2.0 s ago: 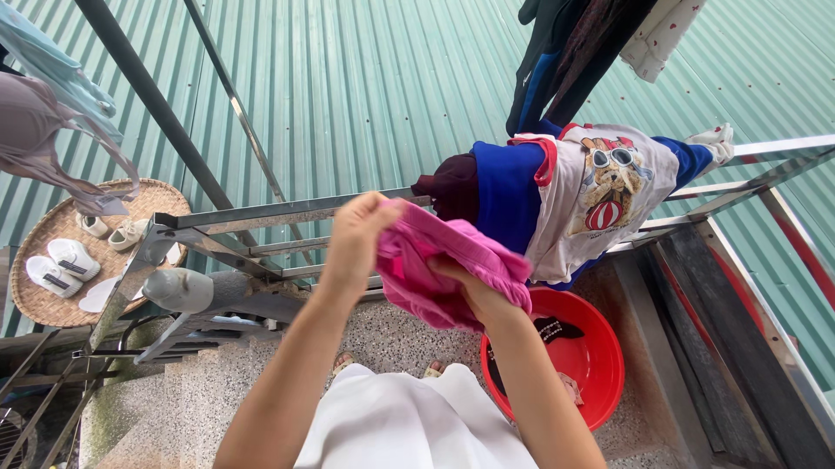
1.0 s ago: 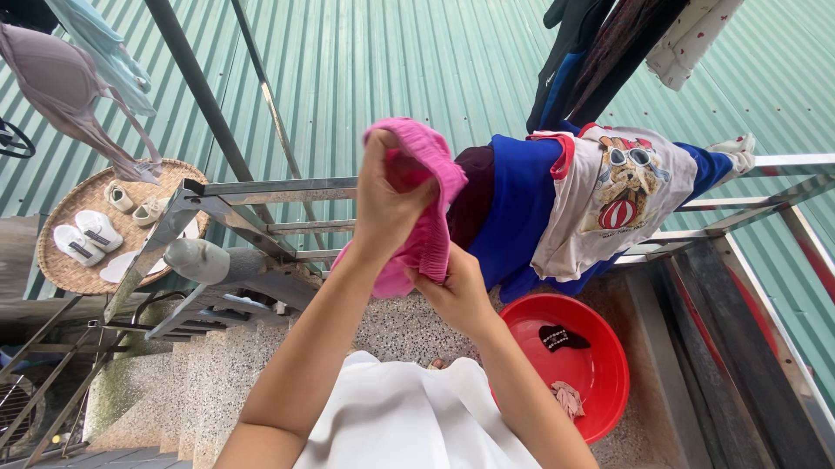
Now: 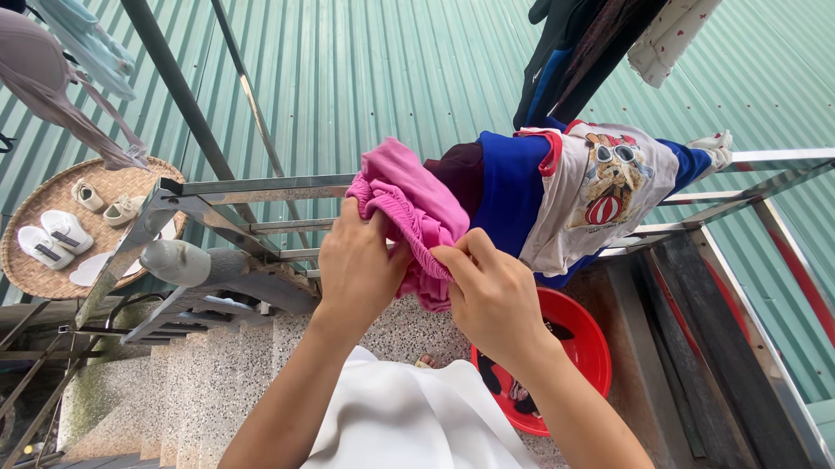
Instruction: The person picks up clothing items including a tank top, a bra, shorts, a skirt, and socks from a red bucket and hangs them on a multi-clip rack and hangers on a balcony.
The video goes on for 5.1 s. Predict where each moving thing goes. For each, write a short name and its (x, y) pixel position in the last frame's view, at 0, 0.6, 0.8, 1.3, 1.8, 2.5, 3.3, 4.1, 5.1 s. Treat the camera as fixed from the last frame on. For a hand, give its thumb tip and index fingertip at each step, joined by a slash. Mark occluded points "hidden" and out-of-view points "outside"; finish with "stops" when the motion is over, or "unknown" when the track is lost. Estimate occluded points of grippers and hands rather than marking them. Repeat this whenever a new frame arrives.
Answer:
pink shorts: (415, 221) (417, 272) (423, 274) (435, 225) (412, 296) (424, 302) (459, 226) (482, 251) (447, 238)
left hand: (411, 245)/(387, 225) (394, 291)/(397, 269) (415, 291)/(418, 290) (448, 230)/(449, 209) (418, 286)/(419, 285) (384, 238)/(398, 231) (370, 214)/(350, 217) (398, 190)/(397, 188) (336, 194)/(326, 185)
right hand: (452, 276)/(434, 242) (434, 226)/(420, 213) (435, 227)/(425, 217) (433, 314)/(414, 273) (534, 248)/(513, 216) (532, 277)/(520, 285) (581, 205)/(616, 210) (590, 258)/(600, 242) (563, 229)/(573, 203)

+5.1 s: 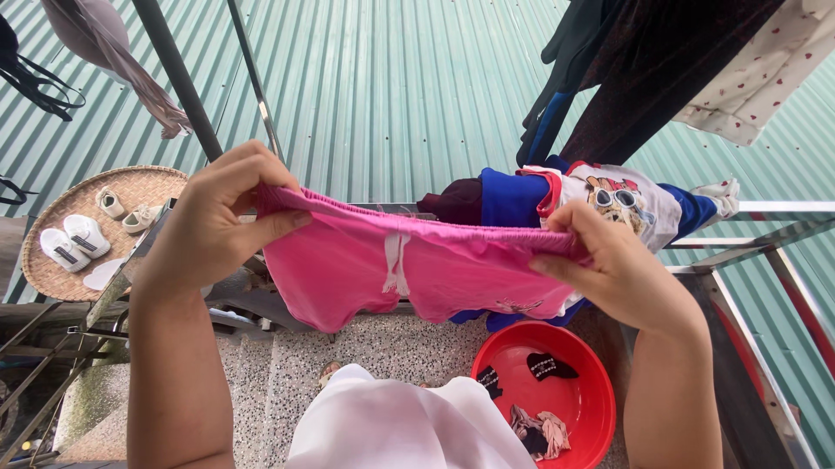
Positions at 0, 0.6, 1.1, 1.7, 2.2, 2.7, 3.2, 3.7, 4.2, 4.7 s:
pink shorts: (417, 267) (338, 212) (280, 167) (225, 48) outside (351, 29) (408, 70) (383, 48) (333, 9) (364, 10)
wire hanger: hidden hidden hidden outside outside outside (453, 64) (402, 37) (361, 2) (348, 17)
left hand: (306, 218)/(296, 208) (252, 172)/(241, 170) (232, 158)/(221, 171) (216, 92)/(220, 54) (296, 83)/(297, 44) (324, 83)/(336, 56) (339, 60)/(349, 31) (331, 36)/(367, 24) outside/(314, 19) (329, 34)/(310, 57)
right hand: (540, 265)/(551, 239) (450, 210)/(457, 189) (359, 129)/(369, 138) outside outside outside/(438, 8) (551, 76)/(545, 113) (517, 62)/(516, 97) (443, 80)/(426, 71) (465, 65)/(472, 58)

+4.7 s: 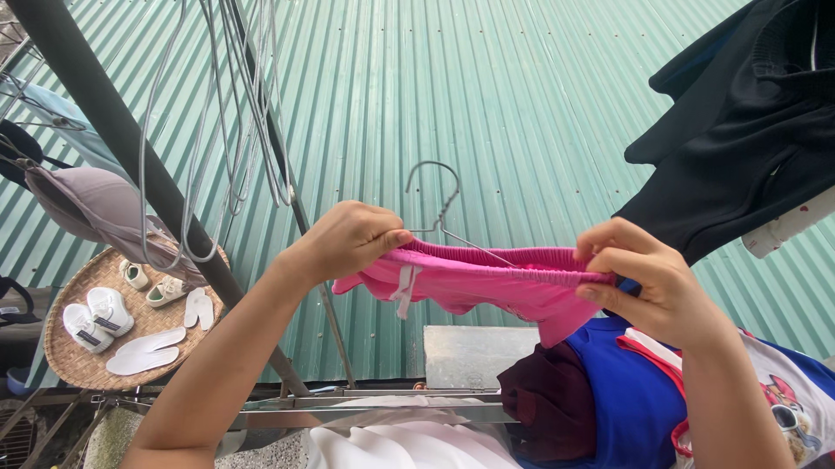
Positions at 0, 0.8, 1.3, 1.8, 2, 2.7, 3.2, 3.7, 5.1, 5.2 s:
pink shorts: (483, 284) (522, 273) (623, 133) (615, 149) stops
white cartoon tank top with red trim: (776, 410) (776, 410) (776, 410) (776, 410) (776, 410) outside outside (379, 417) (272, 419) (296, 421)
wire hanger: (441, 240) (513, 212) (684, 16) outside stops
left hand: (410, 237)/(382, 249) (487, 192)/(495, 163) (576, 32)/outside (545, 111)/(553, 61) (557, 194)/(569, 161) (615, 417)/(674, 392) outside (247, 439)/(256, 428) (214, 370)/(194, 335) (238, 370)/(219, 349)
right hand: (578, 290)/(587, 282) (582, 250)/(566, 212) (752, 57)/(773, 12) (767, 91)/outside (814, 209)/(820, 212) outside outside (512, 398)/(528, 378) (294, 146)/(296, 115) (308, 137)/(306, 117)

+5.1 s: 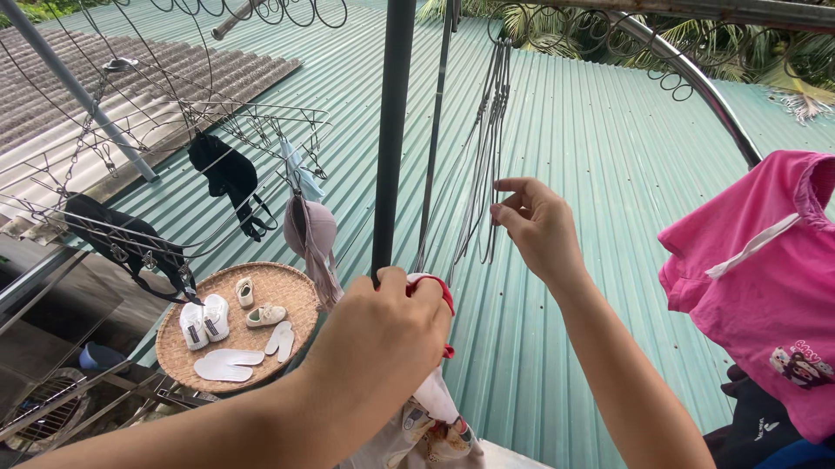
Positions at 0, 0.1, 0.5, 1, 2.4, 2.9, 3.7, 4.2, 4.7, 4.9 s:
white cartoon tank top with red trim: (431, 410) (449, 420) (467, 415) (436, 404) (486, 405) (507, 399) (664, 277) (632, 244) (666, 219) (666, 219)
wire hanger: (497, 163) (506, 158) (573, 117) hidden (499, 319) (613, 281) (766, 121) (722, 141) hidden hidden
left hand: (406, 349)/(406, 315) (428, 355)/(422, 332) (448, 358)/(463, 319) (460, 327)/(490, 285) (487, 309)/(430, 320) (539, 300)/(549, 266) (670, 108)/(659, 111) (654, 124)/(661, 106) outside outside
right hand: (495, 204)/(500, 184) (507, 201)/(507, 187) (639, 186)/(634, 162) unknown

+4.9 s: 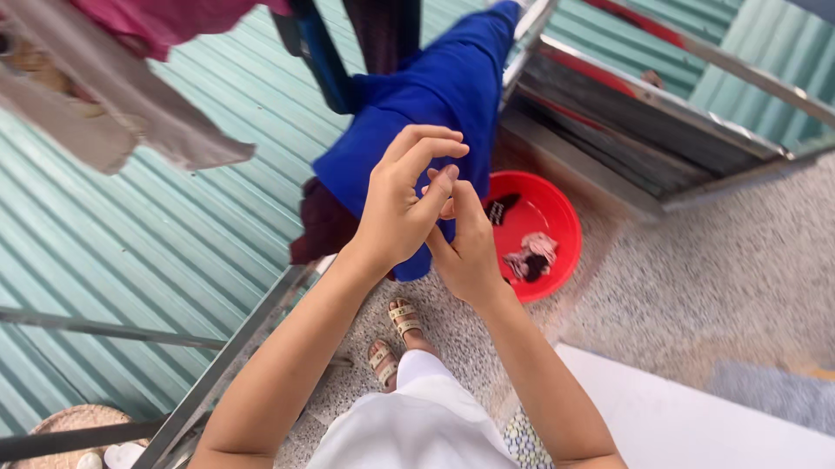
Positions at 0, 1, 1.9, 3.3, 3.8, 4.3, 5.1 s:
peach underwear: (540, 246) (540, 246) (568, 237) (414, 329) outside outside (235, 460)
mauve underwear: (518, 263) (518, 263) (507, 210) (361, 401) outside outside outside
left hand: (450, 172)/(459, 152) (495, 255)/(500, 255) (525, 222)/(527, 213) (318, 367)/(331, 358) outside outside outside
right hand: (421, 217)/(434, 186) (549, 262)/(551, 264) (581, 247)/(583, 242) (479, 310)/(473, 294) (256, 468)/(232, 450) outside (264, 453)/(249, 443)

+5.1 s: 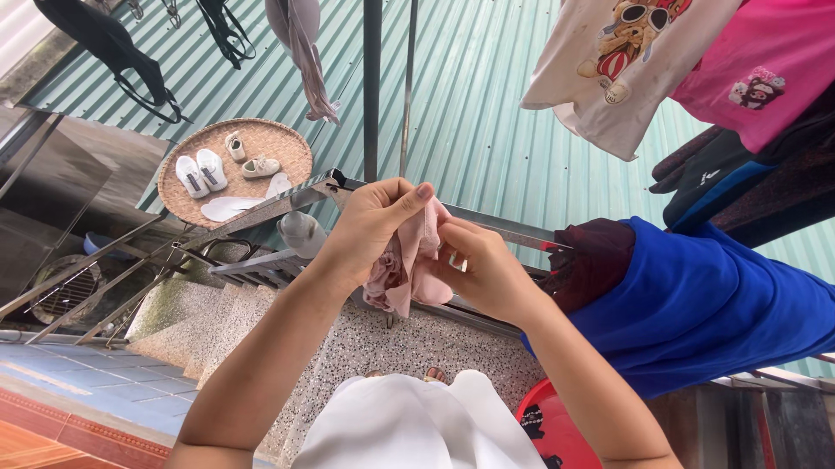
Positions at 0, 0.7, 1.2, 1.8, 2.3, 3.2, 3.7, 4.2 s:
peach underwear: (424, 248) (445, 233) (447, 256) (450, 223) (428, 241) (454, 270) (463, 284) (460, 259)
mauve underwear: (385, 280) (406, 283) (404, 327) (404, 315) (442, 343) (360, 327) (355, 315) (349, 297)
left hand: (421, 186)/(420, 211) (429, 200)/(420, 217) (443, 218)/(467, 202) (438, 245)/(425, 212) (430, 201)/(456, 203) (358, 267)/(349, 266) (357, 296)/(353, 283) (331, 240)/(331, 221)
right hand: (432, 271)/(435, 254) (481, 215)/(481, 222) (460, 288)/(451, 282) (469, 222)/(455, 193) (440, 309)/(475, 288) (571, 271)/(552, 248) (595, 251)/(610, 257) (556, 271)/(560, 251)

